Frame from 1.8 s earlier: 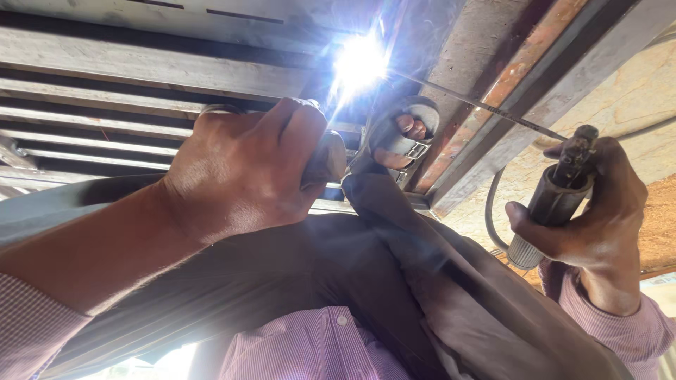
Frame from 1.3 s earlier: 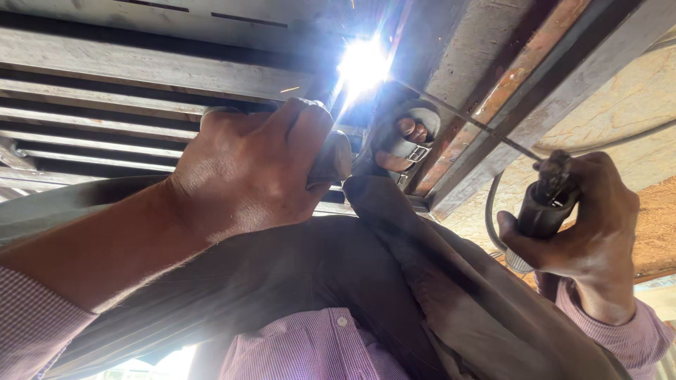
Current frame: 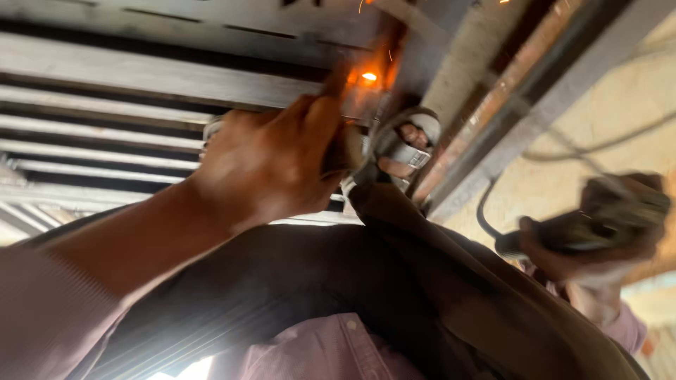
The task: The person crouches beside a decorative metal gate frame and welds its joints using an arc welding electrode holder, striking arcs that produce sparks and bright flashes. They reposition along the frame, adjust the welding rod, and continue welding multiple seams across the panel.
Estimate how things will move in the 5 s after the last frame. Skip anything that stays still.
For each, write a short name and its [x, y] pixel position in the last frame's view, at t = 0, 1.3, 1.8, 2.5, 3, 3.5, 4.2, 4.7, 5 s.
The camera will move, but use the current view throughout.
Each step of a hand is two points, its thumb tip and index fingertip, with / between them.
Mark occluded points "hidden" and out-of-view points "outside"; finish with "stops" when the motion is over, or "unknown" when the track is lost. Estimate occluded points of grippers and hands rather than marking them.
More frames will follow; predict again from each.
welding electrode holder with rod: [583, 229] [497, 179] [485, 152] [463, 163] [465, 166] [468, 162] [482, 153] [479, 158] [515, 145]
steel chisel: [337, 114] [208, 108] [193, 117] [197, 124] [193, 124] [196, 120] [198, 119] [197, 119] [189, 106]
left hand: [343, 141]/[334, 85] [228, 150]/[187, 111] [207, 166]/[175, 131] [201, 150]/[176, 146] [199, 153]/[170, 142] [195, 145]/[170, 134] [196, 148]/[171, 136] [198, 144]/[179, 134] [190, 135]/[159, 101]
right hand: [527, 215]/[590, 189] [461, 178]/[502, 134] [450, 159]/[488, 107] [435, 169]/[469, 111] [436, 171]/[464, 117] [436, 166]/[466, 120] [447, 163]/[484, 113] [450, 165]/[487, 122] [468, 146]/[535, 89]

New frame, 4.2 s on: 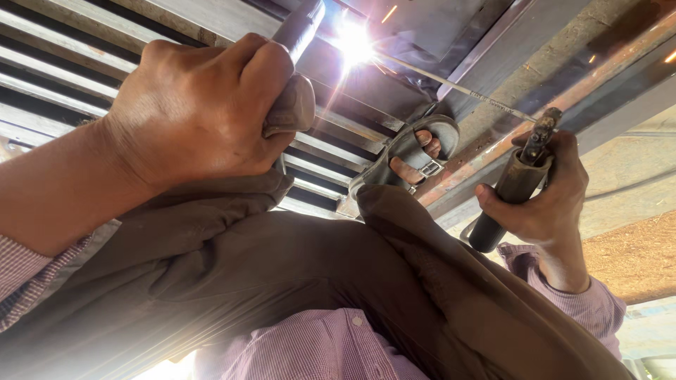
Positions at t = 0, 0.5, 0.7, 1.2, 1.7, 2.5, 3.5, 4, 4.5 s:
welding electrode holder with rod: [518, 183] [511, 187] [556, 181] [511, 165] [437, 162] [427, 157] [419, 161] stops
steel chisel: [295, 65] [293, 65] [284, 48] [239, 7] outside outside stops
left hand: [273, 97]/[264, 73] [278, 94]/[270, 75] [266, 82]/[257, 30] [222, 34]/outside [145, 17]/outside [143, 21]/outside [141, 18]/outside [149, 26]/outside [138, 20]/outside
right hand: [480, 185]/[528, 147] [479, 188]/[529, 155] [508, 173]/[588, 136] [465, 165]/[553, 125] [408, 161]/[451, 128] [392, 158]/[440, 122] [383, 157]/[433, 119] stops

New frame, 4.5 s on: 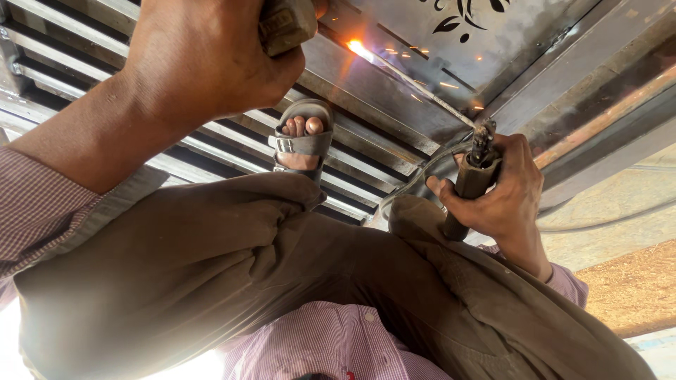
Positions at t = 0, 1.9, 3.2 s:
welding electrode holder with rod: [473, 179] [430, 120] [432, 120]
steel chisel: [295, 19] outside outside
left hand: [279, 41]/[284, 13] outside outside
right hand: [435, 178]/[487, 145] [400, 127]/[436, 87] [402, 128]/[438, 84]

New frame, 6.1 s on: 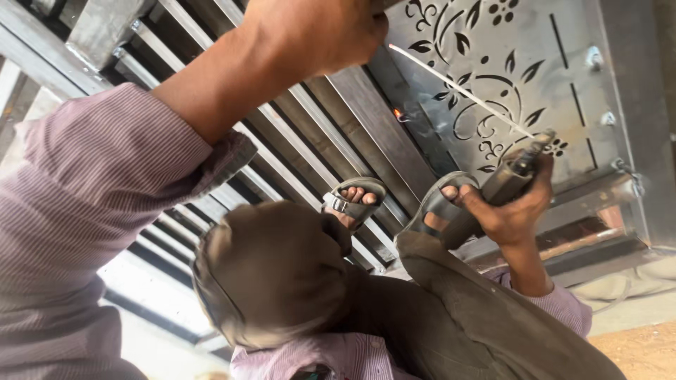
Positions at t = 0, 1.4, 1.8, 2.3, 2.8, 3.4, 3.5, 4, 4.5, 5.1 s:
welding electrode holder with rod: [504, 185] [455, 172] [454, 168] [448, 173] [449, 171] [448, 171] [448, 170] [460, 169] [624, 106] [489, 164]
right hand: [468, 187]/[513, 163] [429, 172]/[464, 141] [427, 171]/[461, 139] [423, 174]/[454, 138] [425, 173]/[457, 138] [423, 173]/[455, 138] [424, 173]/[454, 138] [435, 173]/[472, 136] [627, 67]/[640, 48] [465, 156]/[506, 138]

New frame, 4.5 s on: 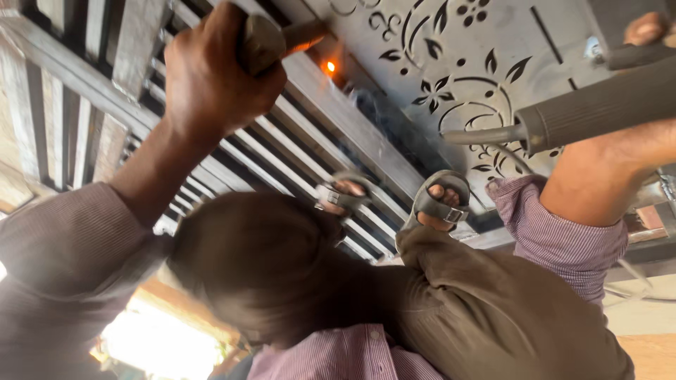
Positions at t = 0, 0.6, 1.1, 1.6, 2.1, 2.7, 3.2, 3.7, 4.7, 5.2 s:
welding electrode holder with rod: [623, 103] [467, 168] [409, 134] [378, 111] [375, 111] [371, 113] [372, 113] [368, 116] [442, 98] [655, 113]
steel chisel: [279, 41] [252, 20] outside outside outside outside outside outside outside outside
left hand: [264, 55]/[244, 37] [248, 29]/[221, 2] outside outside outside outside outside outside outside unknown
right hand: [622, 61]/[654, 30] [441, 160]/[487, 141] [381, 136]/[421, 106] [353, 116]/[389, 86] [348, 118]/[384, 86] [346, 119]/[379, 87] [346, 118]/[382, 87] [342, 120]/[377, 90] [416, 90]/[470, 62] [611, 106]/outside

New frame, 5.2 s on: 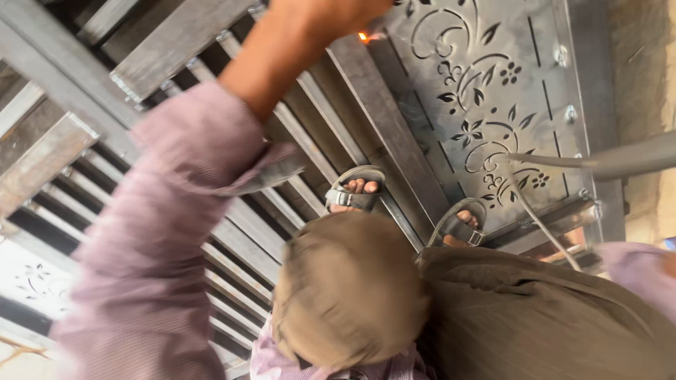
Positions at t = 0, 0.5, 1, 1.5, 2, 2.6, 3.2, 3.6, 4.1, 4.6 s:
welding electrode holder with rod: [644, 158] [592, 98] [534, 30] [486, 38] [481, 34] [482, 31] [478, 30] [477, 30] [475, 25] [479, 30]

